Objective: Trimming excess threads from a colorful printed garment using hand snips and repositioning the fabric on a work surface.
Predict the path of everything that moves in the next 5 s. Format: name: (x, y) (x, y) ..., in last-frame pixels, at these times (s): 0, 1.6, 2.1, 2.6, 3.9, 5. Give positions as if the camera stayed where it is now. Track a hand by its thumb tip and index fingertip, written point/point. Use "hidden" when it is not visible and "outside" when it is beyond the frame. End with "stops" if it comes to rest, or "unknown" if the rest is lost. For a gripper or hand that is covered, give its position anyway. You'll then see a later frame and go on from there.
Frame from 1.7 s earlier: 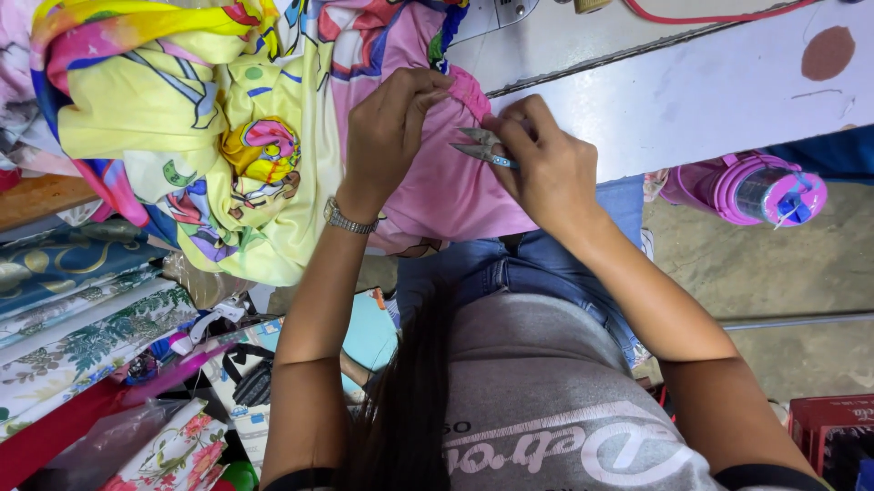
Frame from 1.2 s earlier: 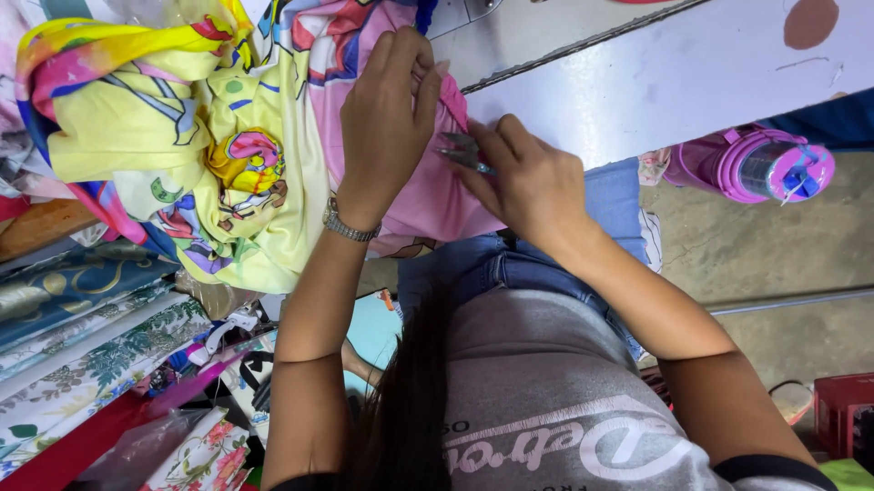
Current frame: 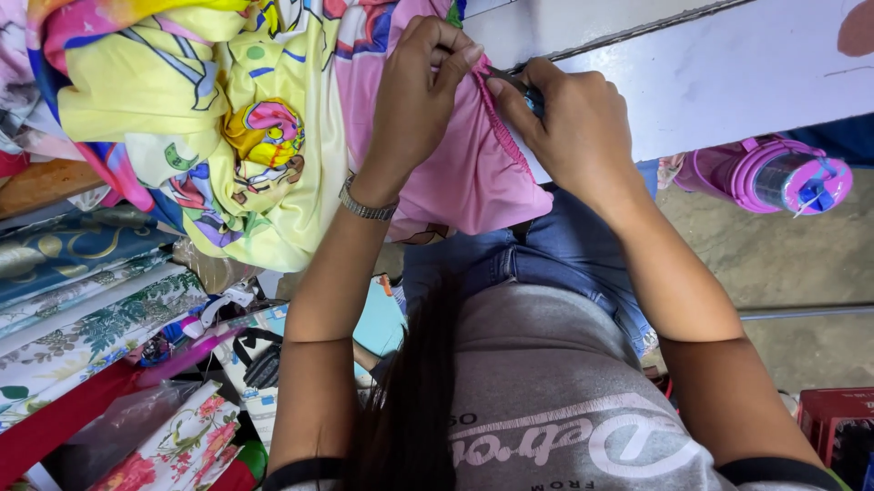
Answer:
yellow and pink cartoon-print fabric: (280, 123) (286, 123) (327, 141) (272, 127) (309, 144) (311, 146)
light blue thread snips: (522, 90) (497, 116) (554, 144) (569, 166) (637, 244) (680, 186)
left hand: (476, 47)/(469, 55) outside/(410, 5) outside/(274, 28) (344, 118)/(374, 51) (481, 237)/(482, 231) (508, 180)/(493, 174)
right hand: (496, 83)/(530, 103) (481, 122)/(500, 90) (529, 144)/(526, 143) (543, 166)/(539, 169) (604, 250)/(606, 241) (622, 198)/(638, 184)

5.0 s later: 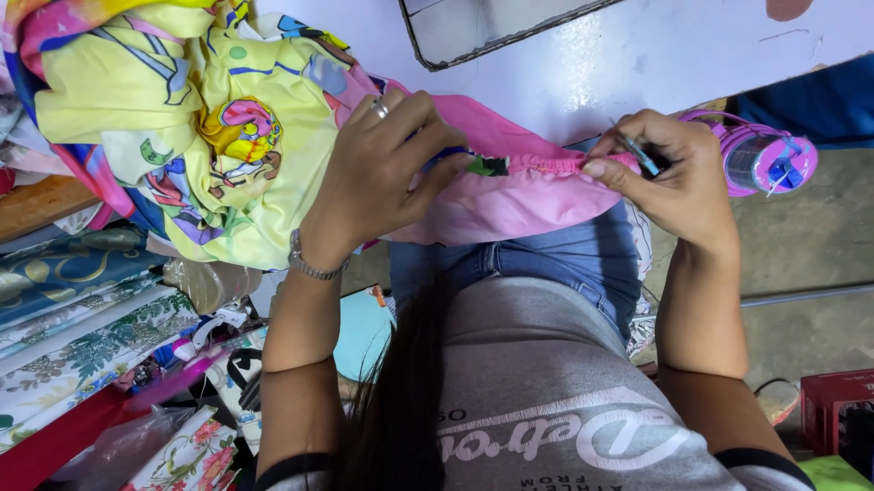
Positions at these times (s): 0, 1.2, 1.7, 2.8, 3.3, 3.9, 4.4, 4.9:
yellow and pink cartoon-print fabric: (280, 130) (270, 146) (262, 132) (269, 141) (265, 139) (270, 131) stops
light blue thread snips: (636, 153) (584, 135) (602, 126) (624, 108) (540, 110) (546, 66) (545, 70) (519, 87)
left hand: (468, 149)/(454, 146) (480, 121)/(463, 114) (434, 137)/(427, 127) (410, 101)/(414, 113) (421, 74)/(437, 82) (475, 87)/(466, 91) (455, 83)/(458, 92) (435, 71)/(441, 80)
right hand: (584, 169)/(598, 155) (537, 137)/(546, 125) (562, 116)/(574, 113) (592, 111)/(604, 112) (513, 97)/(511, 87) (530, 64)/(512, 80) (527, 68)/(508, 88) (530, 86)/(529, 117)

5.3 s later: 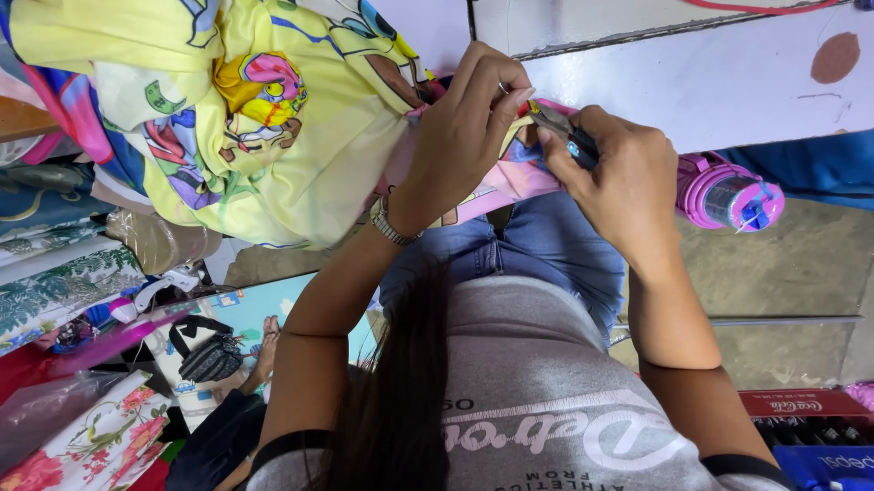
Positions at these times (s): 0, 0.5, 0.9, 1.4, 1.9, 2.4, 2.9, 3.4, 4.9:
yellow and pink cartoon-print fabric: (311, 106) (307, 107) (300, 113) (307, 111) (308, 112) (312, 114) (315, 120) (324, 150) (290, 164)
light blue thread snips: (565, 134) (573, 137) (636, 59) (642, 65) (642, 65) (642, 65) (632, 63) (523, 228) (550, 235)
left hand: (518, 87)/(518, 91) (541, 106)/(531, 113) (420, 20)/outside (533, 77)/(536, 82) (550, 134)/(548, 116) (511, 105)/(533, 124) (511, 187)/(504, 184) (452, 222)/(454, 227) (468, 171)/(449, 189)
right hand: (546, 133)/(584, 153) (555, 136)/(594, 151) (613, 67)/(657, 75) (562, 142)/(570, 136) (588, 155)/(577, 149) (568, 186)/(569, 157) (656, 75)/(655, 75) (508, 242)/(547, 230) (523, 231)/(552, 231)

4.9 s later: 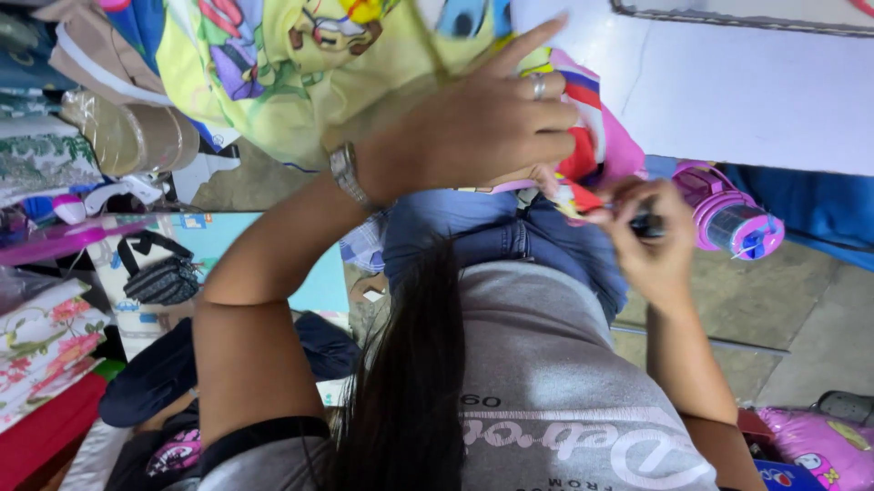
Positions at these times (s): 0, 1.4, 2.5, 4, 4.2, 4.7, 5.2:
yellow and pink cartoon-print fabric: (362, 75) (497, 86) (536, 88) (487, 90) (472, 74) (426, 56) (447, 45)
light blue thread snips: (646, 222) outside outside outside outside (827, 289) (800, 208)
left hand: (569, 133)/(538, 148) outside outside outside outside outside outside
right hand: (592, 212)/(625, 219) outside (870, 163)/(863, 176) outside outside (832, 250)/(862, 250) (823, 165)/(829, 161)

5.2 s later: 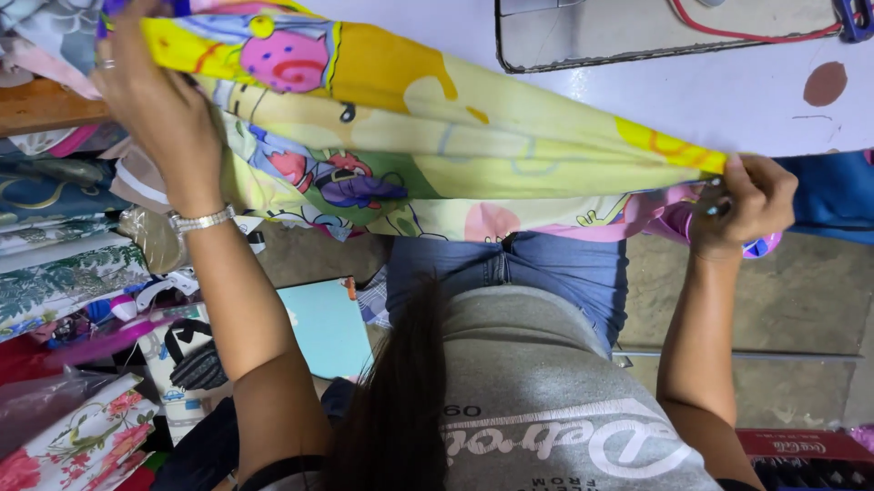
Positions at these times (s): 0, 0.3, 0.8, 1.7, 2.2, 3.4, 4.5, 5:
yellow and pink cartoon-print fabric: (389, 130) (408, 139) (388, 131) (380, 126) (386, 127) (385, 128) (426, 133) (423, 132)
light blue thread snips: (713, 205) (695, 206) (550, 132) (544, 129) (566, 104) (584, 115) (627, 204) (619, 179)
left hand: (161, 86)/(157, 6) (290, 125)/(221, 58) (484, 166)/(479, 133) (481, 138)/(491, 143) (503, 139)/(491, 146) (495, 147)/(484, 152) (566, 174)/(521, 129) (559, 165)/(527, 128)
right hand: (735, 164)/(736, 160) (681, 173)/(706, 154) (518, 126)/(515, 118) (503, 120)/(506, 121) (575, 105)/(558, 124) (558, 101)/(566, 104) (610, 172)/(603, 176) (592, 165)/(604, 166)

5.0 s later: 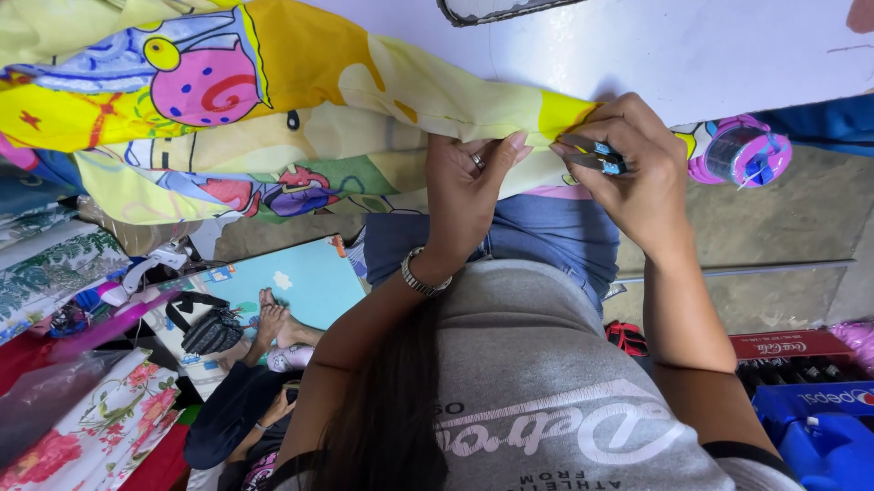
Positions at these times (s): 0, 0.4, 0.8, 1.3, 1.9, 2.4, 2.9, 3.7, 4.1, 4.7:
light blue thread snips: (591, 155) (638, 153) (597, 156) (596, 151) (678, 147) (608, 153) (600, 150) (688, 107) (616, 151) (642, 124)
left hand: (521, 140)/(480, 92) (513, 139)/(481, 97) (517, 140)/(486, 99) (518, 140)/(487, 100) (544, 151)/(531, 158) (547, 162)/(523, 129) (548, 168)/(524, 141) (548, 173)/(513, 163) (544, 161)/(537, 155) (541, 169)/(525, 168)
right hand: (559, 139)/(573, 140) (599, 130)/(616, 134) (568, 148)/(580, 140) (561, 149)/(572, 137) (639, 119)/(653, 135) (572, 139)/(587, 136) (567, 148)/(581, 144) (655, 89)/(670, 85) (565, 150)/(573, 150) (605, 120)/(614, 132)

